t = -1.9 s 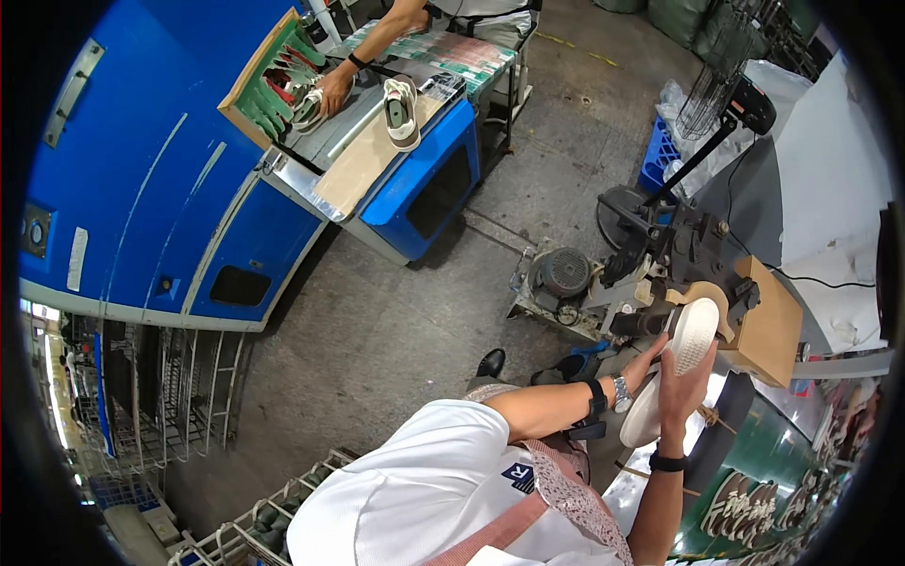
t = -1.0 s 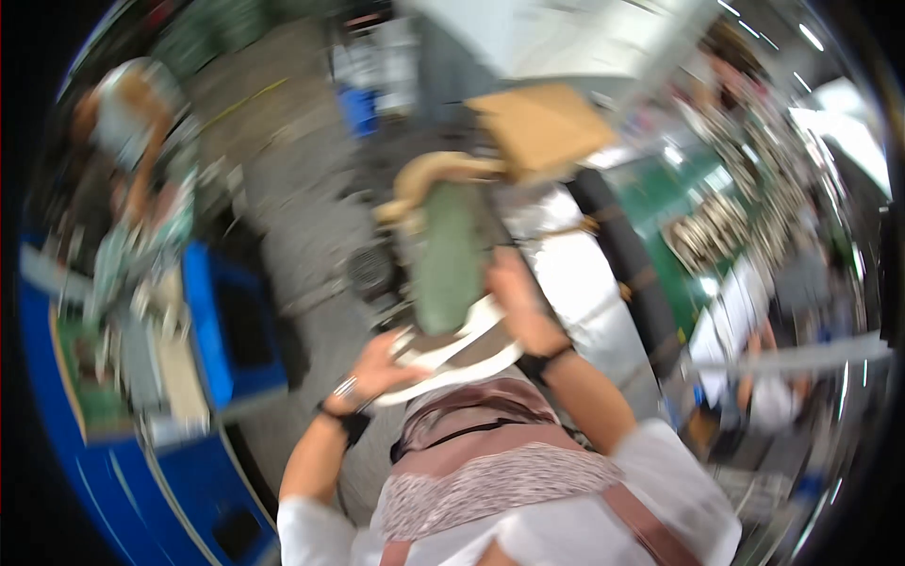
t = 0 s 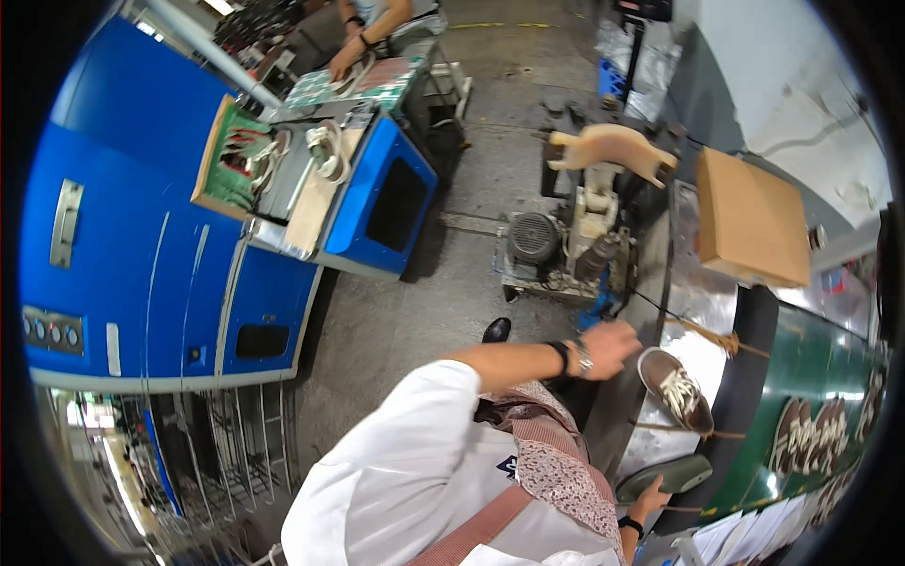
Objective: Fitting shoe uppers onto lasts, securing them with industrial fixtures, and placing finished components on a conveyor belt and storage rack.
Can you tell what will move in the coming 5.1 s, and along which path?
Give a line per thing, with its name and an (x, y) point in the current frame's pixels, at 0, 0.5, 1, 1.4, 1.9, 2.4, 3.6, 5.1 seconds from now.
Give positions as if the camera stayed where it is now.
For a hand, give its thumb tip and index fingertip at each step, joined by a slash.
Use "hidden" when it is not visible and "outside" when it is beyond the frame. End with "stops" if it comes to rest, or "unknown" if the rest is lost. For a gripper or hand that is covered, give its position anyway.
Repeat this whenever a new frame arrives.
brown sneaker with white sole: (676, 391) (676, 391) (676, 391) (676, 391) (676, 391) (676, 391) (676, 391) (743, 369)
brown sneaker with white sole: (328, 150) (329, 148) (365, 167) (578, 358) (636, 338) (637, 286) (602, 334) (700, 395)
green shoe last: (322, 151) hidden hidden hidden (620, 284) hidden hidden (669, 477)
left hand: (613, 363)/(632, 344) (345, 148)/(314, 156) (364, 174)/(356, 177) (506, 337)/(544, 301) (589, 340)/(619, 286) (624, 304)/(616, 260) (567, 298)/(605, 318) (708, 407)/(736, 400)
right hand: (661, 474)/(672, 483) (636, 450)/(654, 456) (599, 428)/(618, 427) (548, 346)/(552, 326) (636, 329)/(679, 291) (603, 263)/(645, 204) (609, 322)/(651, 298) (665, 460)/(688, 471)

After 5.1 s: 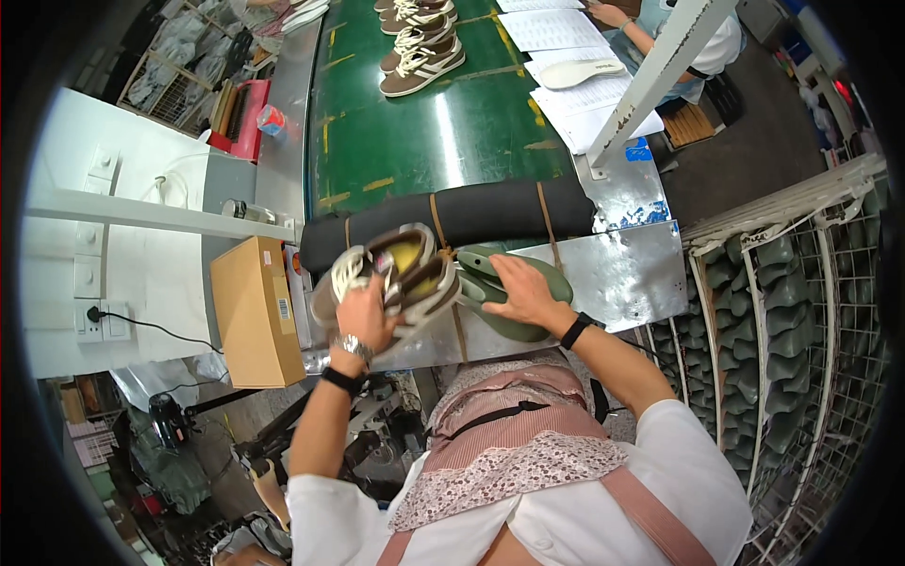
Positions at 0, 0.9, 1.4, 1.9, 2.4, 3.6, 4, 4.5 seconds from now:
brown sneaker with white sole: (361, 272) (459, 93) (459, 93) (459, 93) hidden hidden hidden hidden
green shoe last: (526, 279) (539, 336) (716, 495) (762, 442) (765, 429) hidden hidden hidden
brown sneaker with white sole: (413, 294) (467, 126) (467, 126) (467, 126) hidden hidden hidden hidden
green shoe last: (498, 306) (519, 307) (745, 486) (795, 432) (776, 411) hidden hidden hidden
brown sneaker with white sole: hidden hidden hidden hidden hidden outside (407, 516) (377, 474)
left hand: (404, 315)/(382, 284) (507, 330)/(510, 314) (707, 492)/(749, 470) (770, 458)/(786, 437) (731, 434)/(746, 413) outside (421, 561)/(390, 557) (402, 495)/(345, 501)
right hand: (491, 301)/(494, 257) (517, 347)/(545, 345) (718, 501)/(719, 491) (776, 444)/(768, 442) (776, 448)/(781, 451) (549, 465)/(540, 451) (415, 505)/(420, 507) (360, 493)/(318, 463)

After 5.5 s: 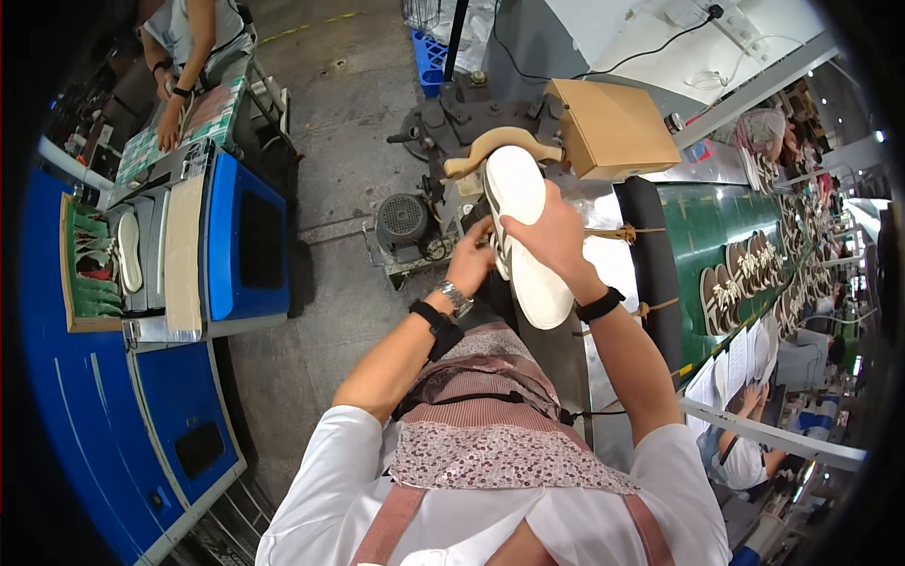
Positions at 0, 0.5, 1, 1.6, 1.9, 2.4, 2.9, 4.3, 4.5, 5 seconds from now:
brown sneaker with white sole: (526, 235) (534, 239) (491, 311) (521, 284) (606, 262) stops
green shoe last: hidden hidden (518, 225) (624, 280) (628, 326) (625, 333) hidden (620, 333) stops
brown sneaker with white sole: hidden hidden hidden hidden hidden hidden hidden (179, 217) (191, 214) (488, 297)
left hand: (498, 248)/(493, 213) (500, 220)/(532, 225) (476, 326)/(468, 303) (489, 306)/(486, 283) (572, 280)/(583, 264) (480, 315)/(486, 291) (407, 355)/(391, 343) (199, 203)/(172, 212) (198, 216)/(182, 221) (433, 283)/(479, 256)
right hand: (509, 220)/(542, 184) (515, 221)/(551, 188) (572, 231)/(529, 230) (633, 282)/(594, 272) (608, 340)/(630, 335) (603, 347)/(628, 334) (613, 296)/(625, 277) (481, 345)/(488, 335) (502, 370)/(508, 362) (518, 253)/(465, 251)

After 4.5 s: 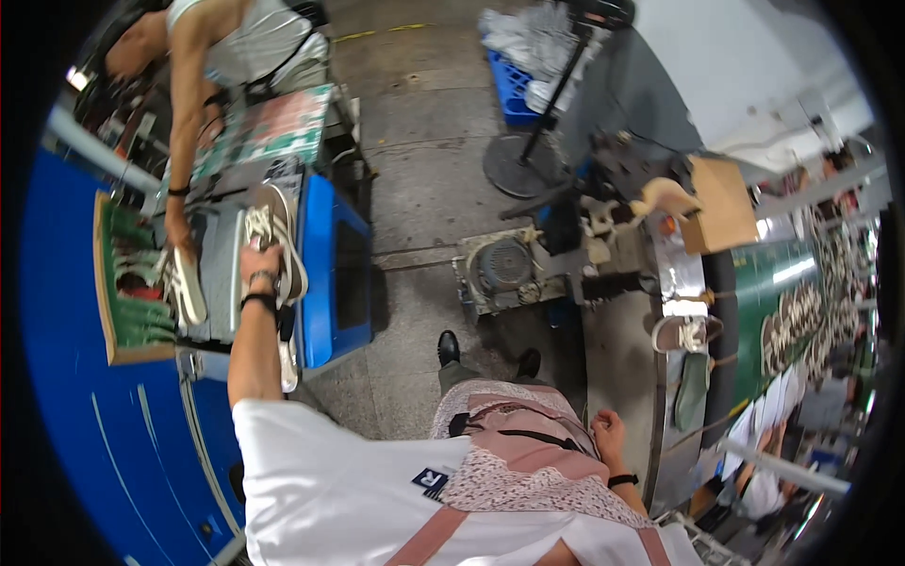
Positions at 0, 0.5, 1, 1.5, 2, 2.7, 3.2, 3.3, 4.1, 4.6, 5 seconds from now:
brown sneaker with white sole: (686, 334) (686, 334) (686, 334) (686, 334) (686, 334) (686, 334) (686, 334) (686, 334) (695, 306) (700, 290) (751, 324)
brown sneaker with white sole: (274, 241) (613, 375) (671, 374) (659, 320) (623, 295) (621, 300) (573, 335) (557, 353) (645, 338) (665, 294) (728, 335)
green shoe last: hidden hidden (770, 372) (747, 358) hidden hidden (787, 378) (787, 378) (766, 415) (732, 404) (727, 417)
left hand: (285, 245)/(261, 247) (604, 372)/(649, 355) (694, 418)/(703, 412) (647, 343)/(642, 318) (619, 318)/(618, 307) (621, 300)/(646, 297) (580, 336)/(593, 332) (569, 367)/(569, 354) (663, 356)/(668, 326) (684, 310)/(695, 294) (749, 337)/(761, 333)
right hand: (595, 420)/(599, 413) (656, 340)/(618, 337) (709, 369)/(685, 353) (688, 325)/(705, 282) (635, 318)/(662, 256) (641, 321)/(687, 281) (669, 338)/(675, 316) (665, 309)/(642, 298) (702, 388)/(730, 384) (672, 373)/(685, 369) (675, 389)/(679, 385)

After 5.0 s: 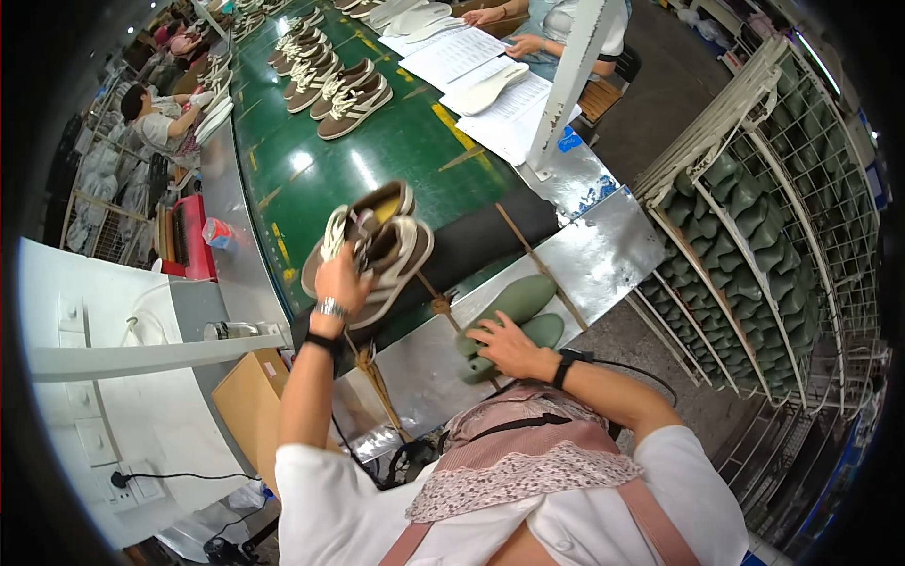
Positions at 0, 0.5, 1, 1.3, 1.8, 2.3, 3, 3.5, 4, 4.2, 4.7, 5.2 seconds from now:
brown sneaker with white sole: (353, 231) (389, 155) (389, 155) (389, 155) hidden hidden hidden hidden hidden hidden hidden hidden
green shoe last: (512, 307) (501, 295) (601, 329) (743, 376) (801, 361) (811, 322) hidden hidden hidden hidden hidden hidden
brown sneaker with white sole: (387, 269) (404, 189) (404, 189) (404, 189) hidden hidden hidden hidden hidden hidden hidden hidden
green shoe last: (516, 344) (557, 337) (683, 385) (779, 417) (819, 378) hidden hidden hidden hidden hidden hidden hidden
brown sneaker with white sole: hidden hidden hidden hidden hidden hidden outside outside outside outside outside (453, 555)
left hand: (374, 273)/(355, 245) (489, 303)/(480, 305) (599, 366)/(596, 335) (738, 402)/(751, 361) (793, 385)/(812, 363) (799, 368)/(804, 352) (572, 553)/(555, 562) outside outside outside (555, 557)/outside (456, 526)/(440, 533)
right hand: (494, 360)/(487, 353) (515, 340)/(544, 340) (611, 376)/(613, 363) (736, 411)/(729, 403) (812, 363)/(800, 367) (806, 347)/(805, 349) (685, 441)/(678, 430) (628, 463)/(613, 451) (541, 563)/outside (518, 543)/(518, 556) (491, 505)/(487, 518) (430, 548)/(382, 528)

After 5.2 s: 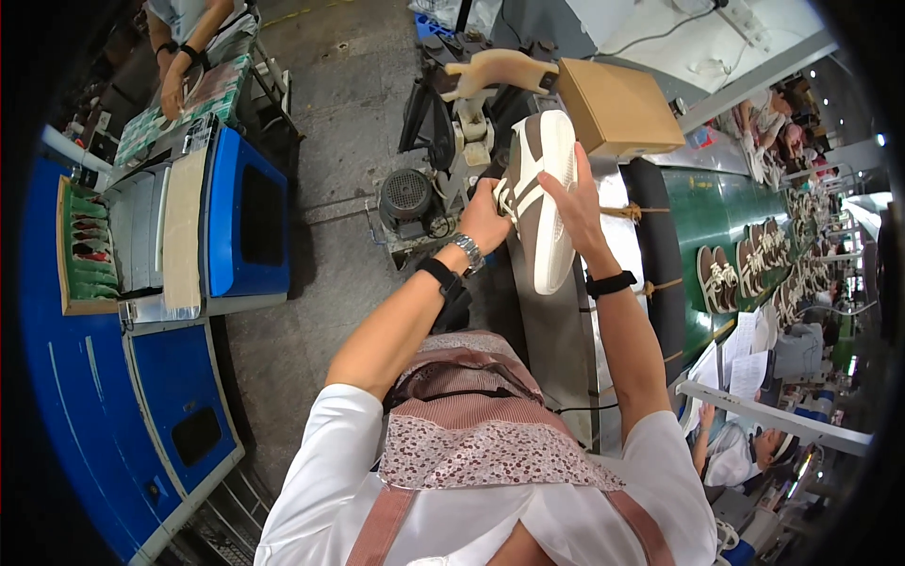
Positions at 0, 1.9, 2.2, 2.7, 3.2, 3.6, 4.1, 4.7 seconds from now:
brown sneaker with white sole: (542, 201) (465, 311) (435, 281) (613, 247) (604, 254) stops
green shoe last: hidden (507, 188) (559, 213) (622, 321) (635, 325) stops
brown sneaker on green last: hidden hidden hidden hidden hidden (176, 192) (185, 199) (510, 254)
left hand: (514, 212)/(501, 188) (423, 319)/(421, 283) (412, 302)/(397, 280) (571, 265)/(584, 251) (416, 308)/(406, 299) (253, 245)/(236, 254) (195, 194)/(183, 209) (460, 276)/(521, 253)
right hand: (545, 179)/(580, 148) (542, 188)/(503, 185) (580, 219)/(545, 189) (605, 329)/(635, 331) (632, 266)/(653, 249) (497, 239)/(498, 210) (494, 327)/(504, 310) (533, 216)/(479, 229)

